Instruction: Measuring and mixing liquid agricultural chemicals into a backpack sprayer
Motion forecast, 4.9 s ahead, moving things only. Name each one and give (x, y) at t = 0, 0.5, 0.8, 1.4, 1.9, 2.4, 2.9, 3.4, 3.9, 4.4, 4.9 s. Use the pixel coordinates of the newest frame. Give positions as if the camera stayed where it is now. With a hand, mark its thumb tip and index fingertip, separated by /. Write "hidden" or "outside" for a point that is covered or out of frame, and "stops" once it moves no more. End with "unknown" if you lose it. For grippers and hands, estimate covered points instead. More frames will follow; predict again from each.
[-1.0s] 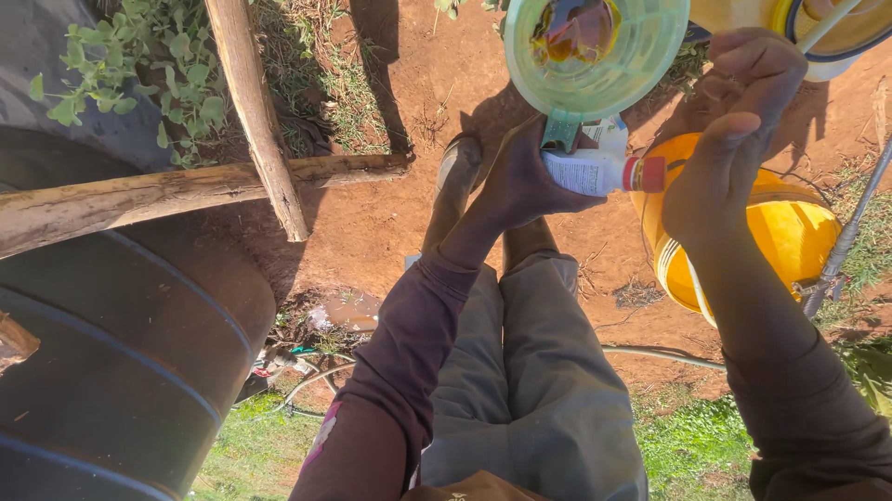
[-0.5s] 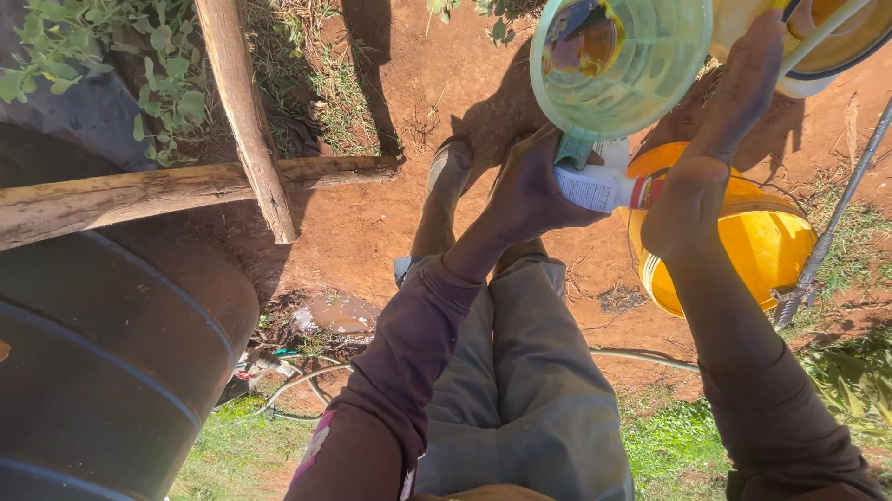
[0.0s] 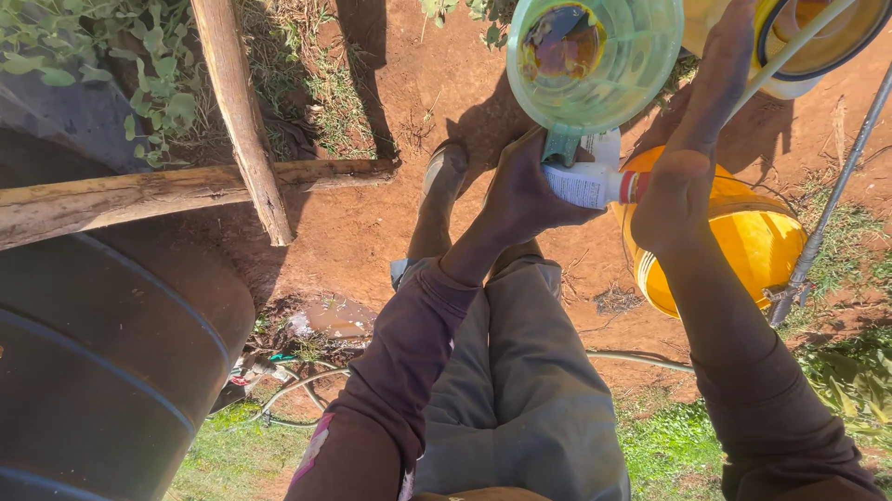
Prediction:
green translucent measuring jug: (595, 53) (589, 38) (594, 41) (581, 52) (579, 52) (580, 53) (580, 55) (583, 58) (582, 57) (577, 62) (581, 65)
red bottle cap: (641, 186) (656, 173) (655, 173) (647, 178) (643, 174) (642, 177) (642, 176) (641, 181) (639, 181) (634, 183) (632, 185)
right hand: (701, 176)/(742, 25) (719, 162)/(735, 35) (656, 175)/(657, 162) (647, 194)/(650, 155) (630, 196)/(646, 154) (648, 186)/(658, 165) (640, 193)/(656, 161) (661, 188)/(651, 164) (638, 202)/(651, 156) (645, 192)/(651, 163) (647, 202)/(654, 164)

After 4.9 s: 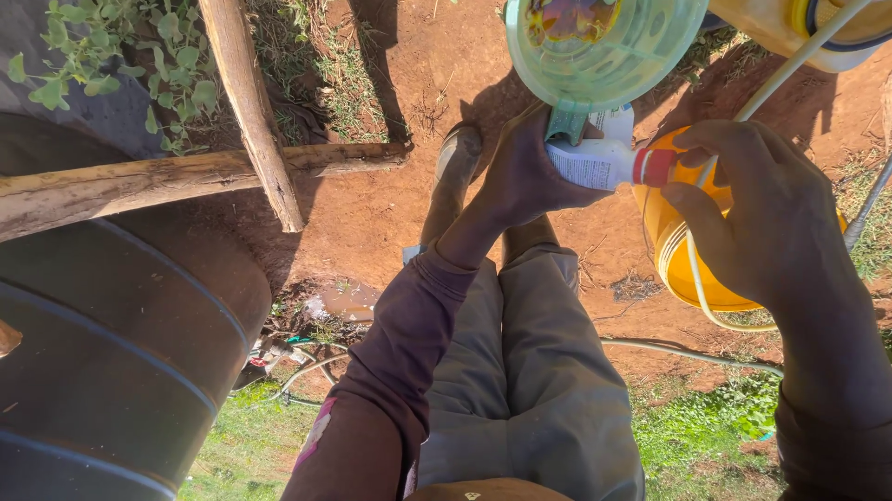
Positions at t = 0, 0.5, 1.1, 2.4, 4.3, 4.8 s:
green translucent measuring jug: (605, 35) (608, 39) (617, 43) (596, 38) outside outside
small white chemical bottle: (594, 163) (596, 165) (603, 164) (605, 181) hidden hidden
red bottle cap: (658, 167) (660, 168) (667, 167) (662, 186) hidden hidden
white container with blue-green label: (616, 122) (618, 124) (623, 125) (633, 139) hidden hidden
left hand: (609, 193)/(589, 137) (612, 194)/(590, 136) (619, 196)/(596, 134) (610, 217)/(583, 162) outside outside
right hand: (675, 186)/(684, 144) (676, 185)/(694, 139) (679, 173)/(687, 164) (590, 208)/(616, 163) unknown

